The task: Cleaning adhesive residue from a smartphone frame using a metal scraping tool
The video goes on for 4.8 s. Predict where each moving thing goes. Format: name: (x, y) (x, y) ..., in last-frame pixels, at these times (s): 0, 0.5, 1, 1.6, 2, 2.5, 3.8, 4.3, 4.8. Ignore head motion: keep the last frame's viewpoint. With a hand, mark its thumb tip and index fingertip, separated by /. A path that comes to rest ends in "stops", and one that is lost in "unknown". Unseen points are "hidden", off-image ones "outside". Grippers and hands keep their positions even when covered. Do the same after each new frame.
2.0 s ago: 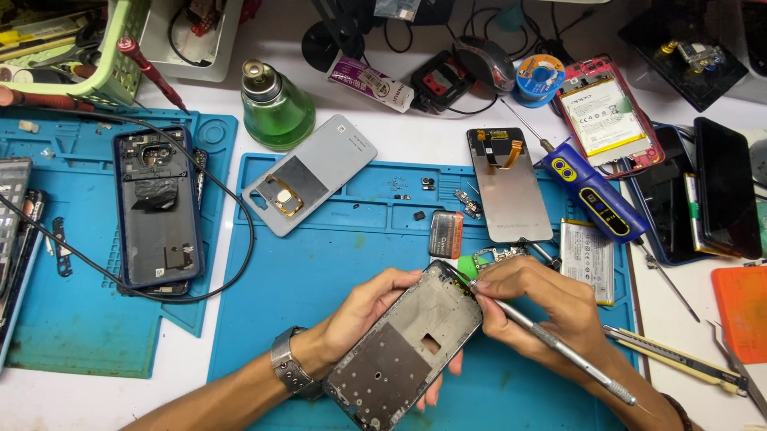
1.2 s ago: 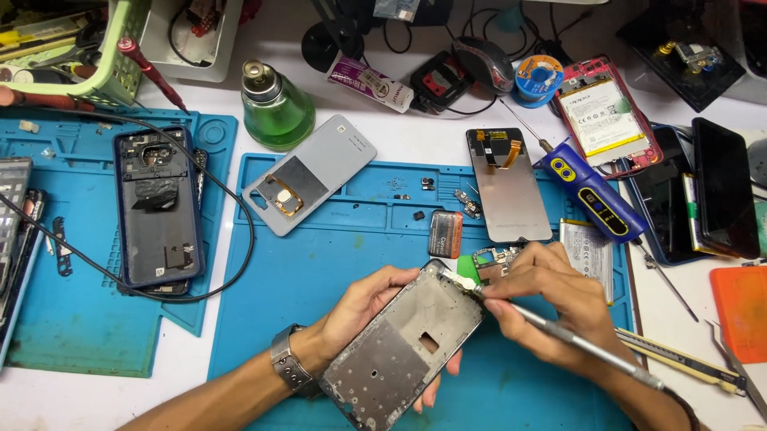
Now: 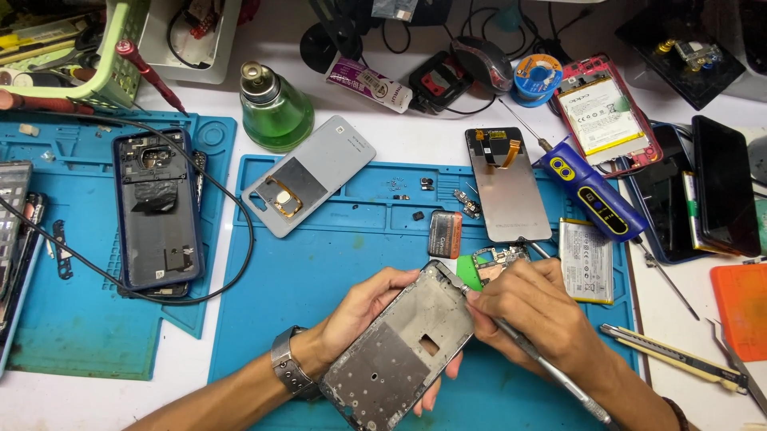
metal scraping tool: (532, 352) (535, 353) (529, 360) (528, 363) (530, 363) (532, 362) (574, 337) (554, 345) (569, 325)
left hand: (410, 270)/(454, 306) (411, 271)/(458, 313) (418, 270)/(474, 328) (413, 272)/(462, 321) (411, 274)/(457, 317) (410, 273)/(455, 315) (414, 275)/(462, 325) (416, 277)/(463, 328) (416, 286)/(448, 319)
right hand: (467, 310)/(481, 314) (468, 309)/(478, 311) (463, 314)/(469, 306) (467, 317)/(478, 316) (469, 317)/(484, 321) (467, 316)/(483, 321) (492, 294)/(488, 283) (476, 311)/(484, 298) (485, 306)/(492, 298)

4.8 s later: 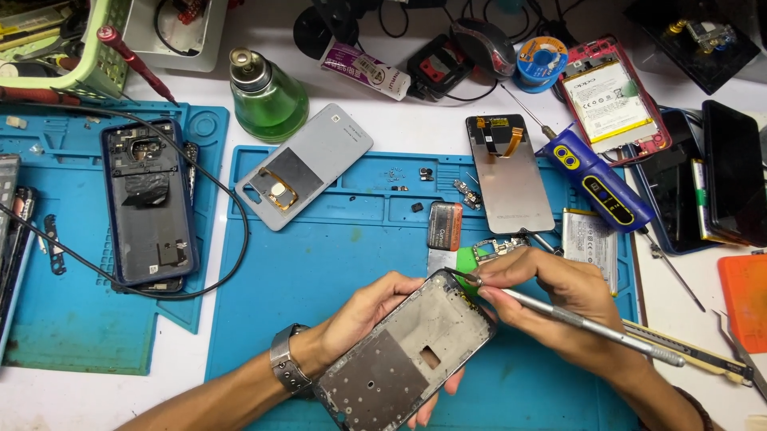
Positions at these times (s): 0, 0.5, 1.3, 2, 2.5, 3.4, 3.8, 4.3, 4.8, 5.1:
gray smartphone frame: (403, 352) (402, 351) (406, 351) (401, 352) (395, 373) (400, 357) (397, 356) (397, 366) (400, 372) (402, 359)
metal scraping tool: (573, 318) (588, 323) (566, 342) (564, 349) (589, 318) (563, 361) (564, 360) (586, 346) (605, 338) (584, 356)
left hand: (415, 278)/(448, 311) (414, 274)/(446, 308) (416, 276)/(451, 311) (417, 279)/(441, 308) (412, 302)/(440, 312) (415, 282)/(447, 310) (415, 280)/(446, 308) (412, 290)/(446, 308) (422, 299)/(446, 321) (418, 283)/(451, 315)
right hand: (486, 300)/(493, 291) (497, 292)/(509, 285) (478, 302)/(493, 298) (476, 310)/(485, 299) (494, 329)/(496, 317) (482, 318)/(507, 324) (482, 324)/(492, 318) (491, 328)/(504, 321) (516, 319)/(525, 305) (494, 316)/(503, 302)

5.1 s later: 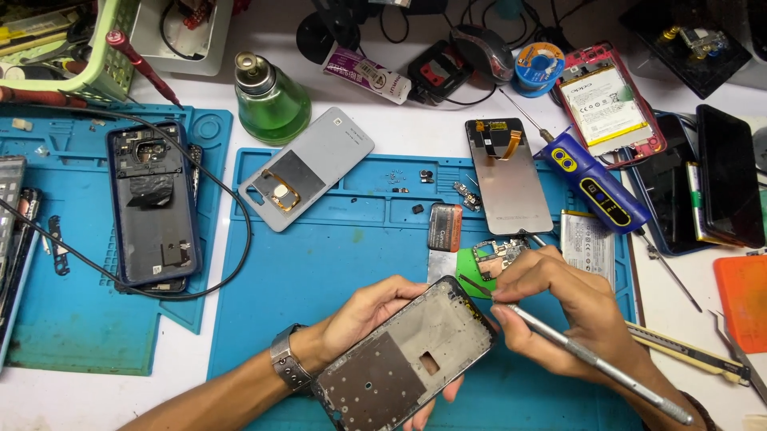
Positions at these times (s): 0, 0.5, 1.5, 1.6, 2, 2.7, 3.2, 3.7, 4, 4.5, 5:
gray smartphone frame: (403, 358) (402, 362) (398, 379) (397, 377) (399, 375) (400, 373) (401, 372) (401, 369) (401, 366) (398, 356) (397, 369)
metal scraping tool: (581, 352) (592, 336) (592, 323) (593, 319) (593, 312) (595, 315) (583, 316) (589, 321) (573, 323) (587, 307) (588, 293)
left hand: (418, 283)/(451, 314) (419, 289)/(447, 312) (420, 306)/(439, 325) (422, 306)/(444, 330) (423, 304)/(446, 326) (423, 301)/(443, 322) (425, 278)/(462, 294) (424, 276)/(456, 281) (420, 273)/(452, 277) (402, 283)/(423, 263) (419, 278)/(445, 282)
right hand: (493, 314)/(502, 300) (493, 308)/(498, 299) (494, 324)/(504, 319) (495, 323)/(504, 318) (498, 315)/(504, 310) (495, 318)/(500, 312) (485, 319)/(491, 314) (488, 317)/(492, 310) (476, 335)/(472, 310) (491, 298)/(487, 281) (498, 303)/(496, 293)

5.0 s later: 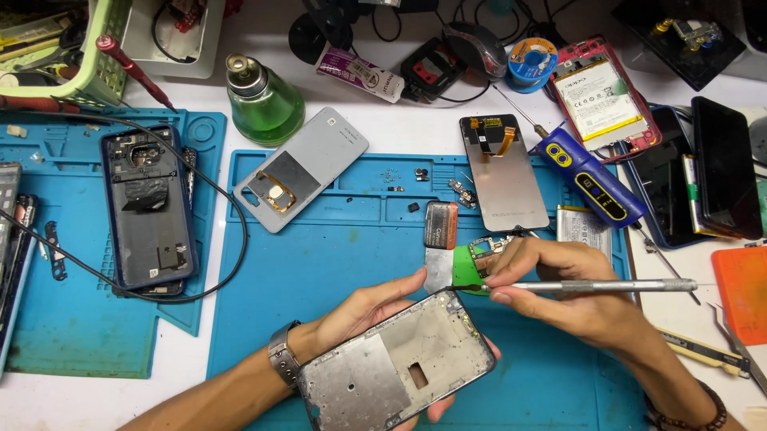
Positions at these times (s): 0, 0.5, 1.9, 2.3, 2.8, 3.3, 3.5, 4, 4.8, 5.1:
gray smartphone frame: (395, 365) (396, 360) (396, 361) (399, 364) (403, 349) (400, 346) (401, 347) (405, 347) (405, 343) (408, 328)
metal scraping tool: (585, 286) (564, 300) (587, 304) (580, 302) (564, 345) (557, 346) (558, 347) (569, 333) (646, 333) (735, 275)
left hand: (416, 274)/(443, 278) (416, 270)/(442, 271) (415, 259)/(454, 272) (417, 263)/(451, 258) (402, 248)/(442, 263) (397, 253)/(401, 238) (398, 256)/(406, 238) (398, 247)/(411, 242) (411, 248)/(471, 322) (401, 241)/(467, 299)
right hand: (495, 298)/(493, 288) (474, 316)/(471, 296) (492, 299)/(500, 294) (484, 305)/(491, 300) (477, 300)/(496, 303) (471, 296)/(491, 299) (471, 300)/(487, 298) (497, 281)/(492, 267) (601, 213)/(591, 257) (693, 157)/(660, 192)

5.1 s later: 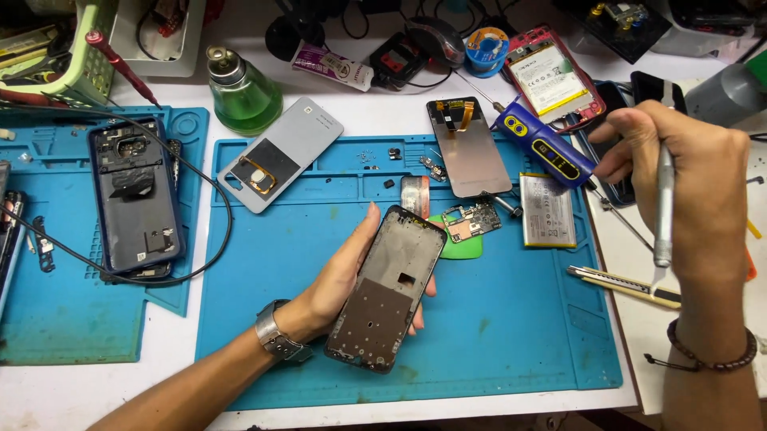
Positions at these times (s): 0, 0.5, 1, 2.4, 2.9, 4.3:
gray smartphone frame: (386, 289) (385, 286) (384, 284) (346, 227) (345, 228) (355, 198)
metal scraping tool: (665, 204) (697, 173) (589, 205) (459, 329) (481, 294) outside
left hand: (374, 207)/(440, 259) (377, 206)/(440, 257) (375, 205)/(440, 259) (301, 158)/(370, 156) (302, 164)/(380, 177) (322, 148)/(387, 169)
right hand: (615, 104)/(597, 143) (664, 122)/(664, 111) (536, 163)/(530, 151) (401, 326)/(409, 303) (421, 260)/(411, 255) outside

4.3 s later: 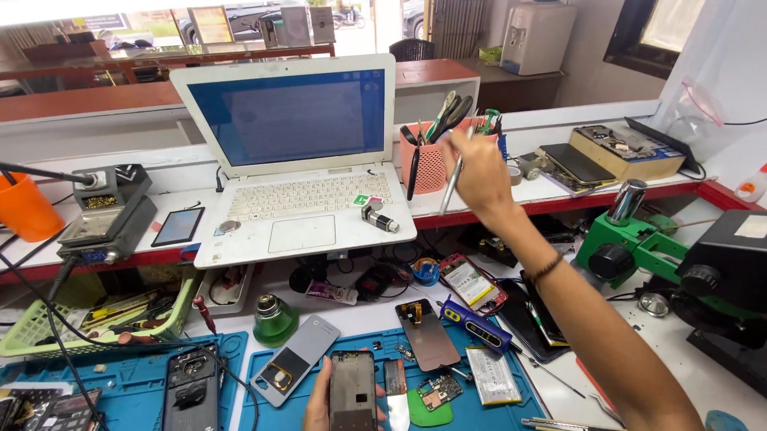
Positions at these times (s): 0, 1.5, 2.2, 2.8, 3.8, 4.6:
gray smartphone frame: (352, 393) (352, 422) outside outside outside outside
metal scraping tool: (454, 177) (515, 121) (430, 414) (447, 422) (456, 419) outside
green and white toothbrush: (490, 123) (466, 143) (428, 367) (442, 377) (452, 380) (456, 426)
left hand: (326, 357)/(374, 365) (322, 364)/(379, 372) (365, 382)/outside (365, 394)/outside (353, 389)/(409, 413) (331, 382)/(379, 375)
right hand: (443, 141)/(442, 148) (466, 107)/(470, 111) (397, 393)/(388, 386) (408, 404)/(397, 393) (429, 395)/(409, 376) (428, 415)/(425, 397)

